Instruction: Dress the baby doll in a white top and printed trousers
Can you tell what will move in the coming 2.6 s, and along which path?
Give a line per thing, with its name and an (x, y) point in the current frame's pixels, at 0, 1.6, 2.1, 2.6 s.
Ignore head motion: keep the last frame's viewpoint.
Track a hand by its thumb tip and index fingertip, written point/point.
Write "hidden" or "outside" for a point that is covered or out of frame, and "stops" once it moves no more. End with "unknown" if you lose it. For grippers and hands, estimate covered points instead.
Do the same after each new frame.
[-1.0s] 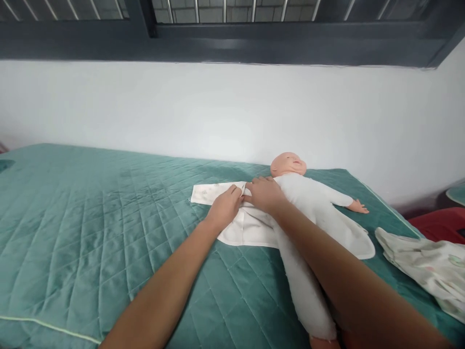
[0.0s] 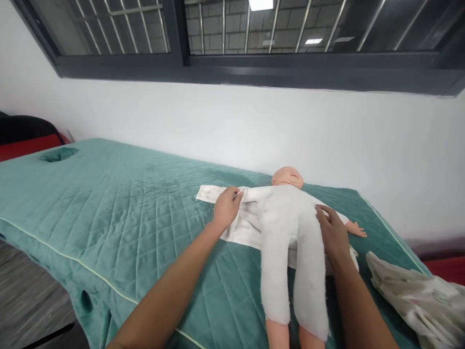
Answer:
baby doll: (291, 221) (268, 218) (270, 220) (273, 222)
white baby top: (248, 215) (252, 195) (251, 197) (263, 211)
left hand: (241, 191)/(240, 196) (259, 203)/(256, 200) (272, 214)/(266, 223) (265, 203)/(269, 196)
right hand: (317, 208)/(315, 205) (286, 207)/(289, 198) unknown

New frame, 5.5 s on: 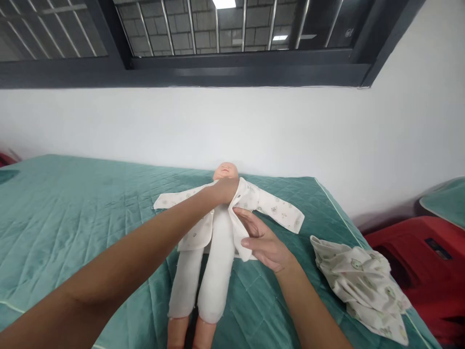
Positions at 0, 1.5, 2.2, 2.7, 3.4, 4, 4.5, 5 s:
baby doll: (219, 225) (219, 225) (219, 225) (219, 225) (219, 225) (209, 227) (202, 230) (202, 230)
white baby top: (240, 208) (210, 220) (210, 220) (210, 220) (214, 218) (221, 205) stops
left hand: (239, 194)/(237, 197) (182, 233)/(188, 227) (186, 250)/(190, 247) (180, 254)/(181, 255) (180, 227)/(190, 221) (203, 195)/(213, 193) (182, 190)/(186, 188) (164, 192)/(162, 189)
right hand: (241, 242)/(235, 210) (239, 223)/(240, 211) (238, 265)/(240, 247) (234, 254)/(230, 250) (245, 221)/(242, 225) (239, 199)/(238, 204) (266, 196)/(259, 201) (289, 204)/(290, 200)

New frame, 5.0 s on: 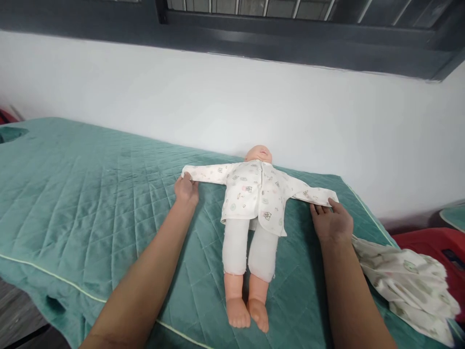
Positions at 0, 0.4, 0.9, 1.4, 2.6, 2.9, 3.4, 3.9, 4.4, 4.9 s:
white baby top: (256, 194) (254, 191) (255, 185) (281, 198) (305, 228) stops
printed baby trousers: (407, 286) (407, 286) (407, 286) (407, 286) (394, 279) (397, 289) hidden hidden hidden hidden
left hand: (191, 171)/(190, 168) (225, 182)/(225, 174) (246, 213)/(252, 210) (206, 181)/(203, 182) (219, 225)/(222, 223) (273, 244)/(283, 233) unknown
right hand: (328, 200)/(328, 196) (263, 217)/(269, 190) (278, 206)/(278, 199) (313, 205)/(316, 204) (411, 279)/(439, 281) (406, 282)/(414, 274) unknown

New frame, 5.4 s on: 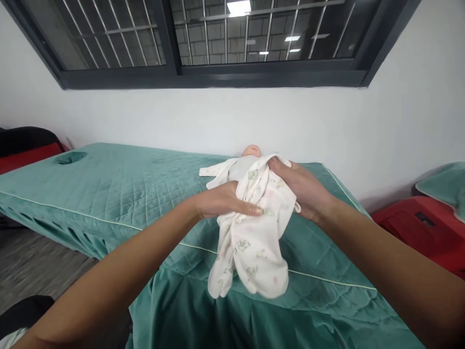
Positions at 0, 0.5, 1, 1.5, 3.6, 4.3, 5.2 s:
printed baby trousers: (254, 225) (259, 219) (253, 222) (250, 227) (241, 214) (227, 208) (231, 211)
left hand: (261, 209)/(268, 197) (256, 198)/(263, 200) (264, 189)/(268, 188) (254, 195)/(263, 193) (254, 189)/(258, 184) (232, 191)/(233, 186) (231, 183)/(234, 186)
right hand: (265, 159)/(253, 167) (265, 172)/(254, 170) (259, 200)/(251, 194) (261, 193)/(255, 187) (264, 193)/(262, 188) (237, 191)/(238, 185) (234, 197)/(230, 193)

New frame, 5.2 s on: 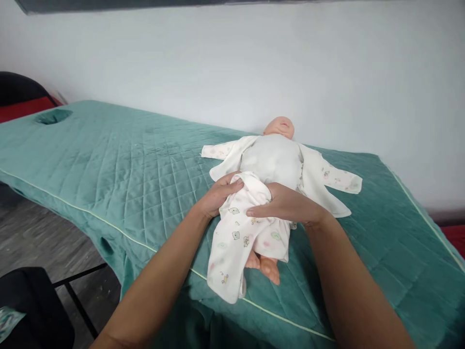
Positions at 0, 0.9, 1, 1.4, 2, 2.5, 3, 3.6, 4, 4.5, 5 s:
printed baby trousers: (241, 231) (251, 220) (252, 229) (264, 250) (251, 255) (258, 254) (255, 255) (263, 263) (262, 263) (251, 263) (253, 265)
left hand: (245, 181)/(248, 183) (249, 193)/(247, 186) (250, 200)/(246, 192) (254, 246)/(245, 246) (231, 261)/(226, 264) (231, 248)/(225, 252) (225, 227)/(222, 226) (251, 250)/(242, 221) (240, 234)/(241, 224) (243, 253)/(245, 237) (236, 261)/(228, 266)
right hand: (248, 208)/(242, 197) (250, 203)/(243, 201) (252, 204)/(244, 201) (258, 216)/(261, 210) (253, 231)/(260, 225) (253, 232)/(263, 223) (257, 239)/(257, 223) (256, 231)/(253, 220) (252, 239)/(255, 223) (255, 230)/(260, 221) (252, 234)/(260, 226)

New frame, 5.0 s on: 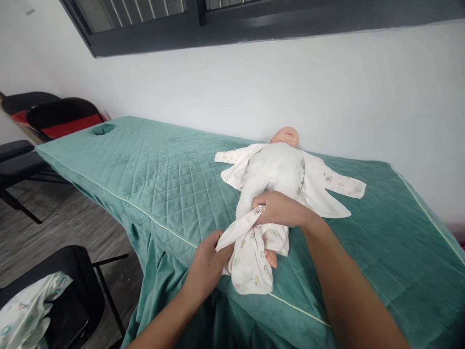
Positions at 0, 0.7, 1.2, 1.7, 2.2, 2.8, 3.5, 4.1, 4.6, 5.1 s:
printed baby trousers: (253, 248) (250, 242) (243, 228) (247, 236) (248, 238) (252, 239) (251, 231) (250, 217) (245, 225) (249, 224)
left hand: (239, 244)/(233, 248) (233, 227)/(228, 227) (232, 203)/(229, 201) (230, 234)/(232, 234) (241, 240)/(238, 224) (254, 245)/(253, 223) (236, 223)/(239, 219) (232, 192)/(232, 196) (222, 215)/(219, 219) (236, 220)/(230, 231)
right hand: (253, 223)/(261, 218) (250, 220)/(262, 217) (253, 218)/(261, 212) (254, 214)/(263, 210) (252, 221)/(262, 212) (257, 219)/(264, 211) (258, 209)/(261, 205) (259, 196)/(262, 197) (247, 217)/(254, 213) (255, 212)/(253, 213)

